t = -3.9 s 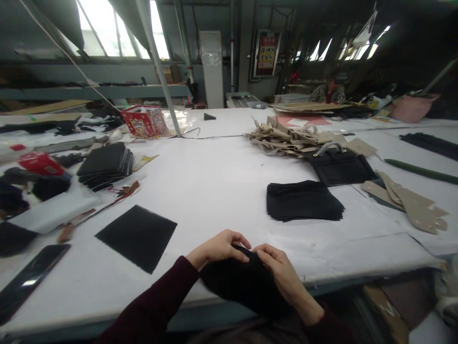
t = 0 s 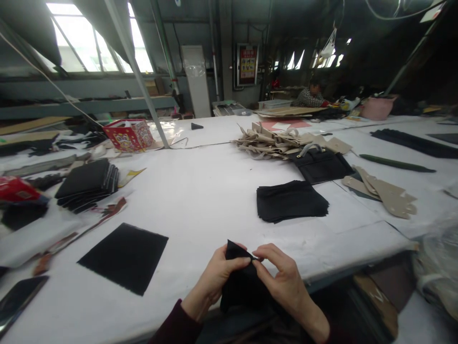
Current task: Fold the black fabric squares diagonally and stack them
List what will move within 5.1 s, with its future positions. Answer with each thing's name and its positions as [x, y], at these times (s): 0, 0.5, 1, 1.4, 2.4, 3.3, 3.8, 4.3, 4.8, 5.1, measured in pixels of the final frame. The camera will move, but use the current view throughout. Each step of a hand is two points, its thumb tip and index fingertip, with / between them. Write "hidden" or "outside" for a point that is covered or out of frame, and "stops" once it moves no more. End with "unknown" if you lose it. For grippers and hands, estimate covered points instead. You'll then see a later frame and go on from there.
black fabric piece: [243, 285] [247, 283] [246, 286] [248, 286] [248, 291] [244, 295] [242, 296] [244, 298] [244, 302] [248, 303]
left hand: [250, 262]/[245, 251] [250, 267]/[244, 250] [250, 269]/[245, 250] [250, 269]/[243, 248] [251, 272]/[245, 255] [252, 268]/[251, 266] [249, 264]/[247, 267] [249, 270]/[249, 270] [251, 273]/[249, 275] [251, 275]/[251, 276]
right hand: [259, 262]/[254, 260] [259, 264]/[255, 266] [260, 261]/[257, 268] [261, 260]/[256, 262] [261, 262]/[256, 262] [258, 262]/[257, 270] [257, 265]/[248, 265] [259, 259]/[256, 267] [257, 265]/[250, 271] [255, 262]/[255, 271]

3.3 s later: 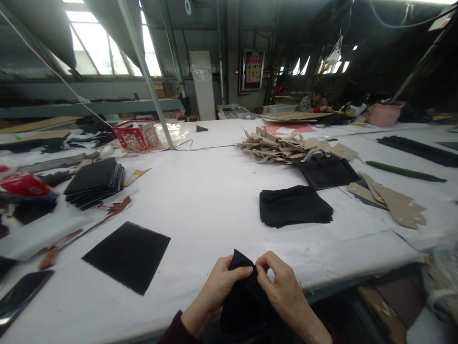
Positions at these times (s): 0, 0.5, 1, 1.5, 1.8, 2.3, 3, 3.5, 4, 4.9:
black fabric piece: [246, 300] [244, 300] [245, 302] [246, 307] [250, 308] [247, 309] [244, 307] [246, 307] [247, 309] [243, 312]
left hand: [255, 272]/[254, 270] [252, 268]/[249, 272] [251, 274]/[251, 274] [253, 277]/[251, 280] [253, 280]/[253, 281] [254, 281]/[251, 283] [251, 276]/[246, 281] [250, 276]/[247, 282] [253, 281]/[245, 287] [246, 285]/[240, 294]
right hand: [261, 266]/[259, 274] [260, 269]/[250, 269] [262, 263]/[259, 272] [259, 269]/[252, 275] [257, 267]/[257, 276] [259, 271]/[250, 273] [258, 272]/[255, 280] [259, 268]/[253, 268] [257, 270]/[254, 278] [254, 274]/[250, 283]

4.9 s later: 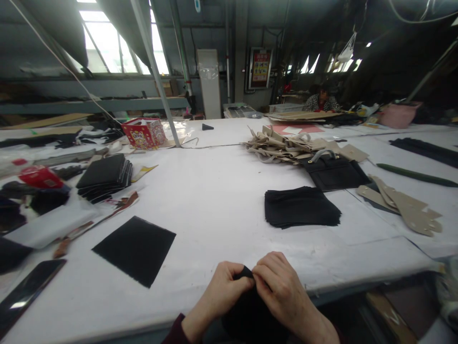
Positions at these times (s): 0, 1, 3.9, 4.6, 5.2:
black fabric piece: [248, 311] [249, 312] [233, 269] [235, 275] [224, 270]
right hand: [260, 274]/[255, 283] [260, 275]/[253, 281] [256, 273]/[258, 274] [249, 254]/[250, 255] [226, 235]/[224, 234]

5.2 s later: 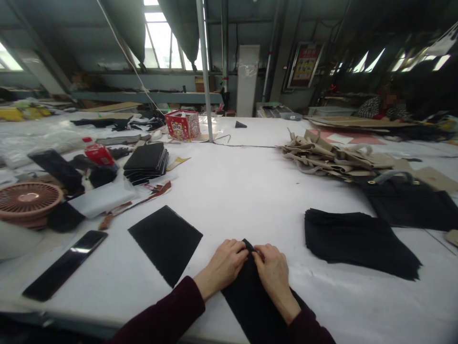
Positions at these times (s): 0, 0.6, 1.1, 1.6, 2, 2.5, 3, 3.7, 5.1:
black fabric piece: [255, 296] [250, 288] [247, 284] [247, 280] [245, 278] [245, 279] [247, 285] [254, 304] [260, 304]
left hand: [246, 259]/[251, 256] [245, 252]/[248, 250] [242, 250]/[250, 244] [241, 249]/[250, 243] [240, 249]/[249, 241] [240, 249]/[247, 241] [239, 248]/[246, 236] [240, 259]/[251, 247] [248, 267]/[265, 258]
right hand: [258, 253]/[255, 250] [257, 254]/[250, 248] [256, 255]/[248, 248] [256, 257]/[247, 248] [256, 257]/[246, 247] [255, 256]/[247, 247] [256, 257]/[248, 248] [262, 263]/[255, 256] [277, 278]/[268, 271]

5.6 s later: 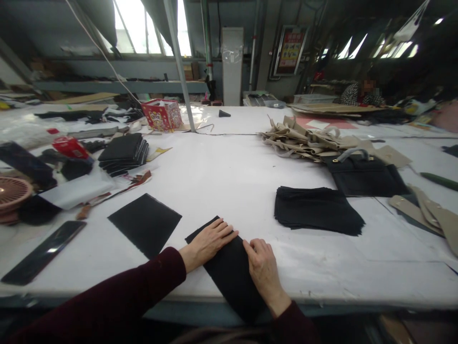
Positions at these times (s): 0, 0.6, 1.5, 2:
left hand: [225, 241]/[240, 234] [230, 246]/[245, 240] [237, 254]/[255, 247] [241, 259]/[261, 254]
right hand: [249, 250]/[242, 244] [257, 256]/[249, 249] [265, 264]/[257, 256] [267, 269]/[259, 258]

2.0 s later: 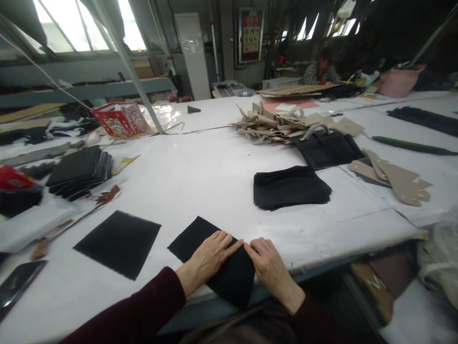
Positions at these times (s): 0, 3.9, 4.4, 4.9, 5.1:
black fabric piece: [218, 260] [294, 182] [277, 186] stops
black fabric piece: [119, 243] [119, 243] [119, 243] [171, 236] [197, 250]
left hand: [226, 251]/[244, 241] [271, 177]/[275, 172] [184, 205]/[182, 199] [180, 244]/[179, 232] [201, 254]/[207, 244]
right hand: [251, 254]/[243, 246] [306, 169]/[298, 167] unknown

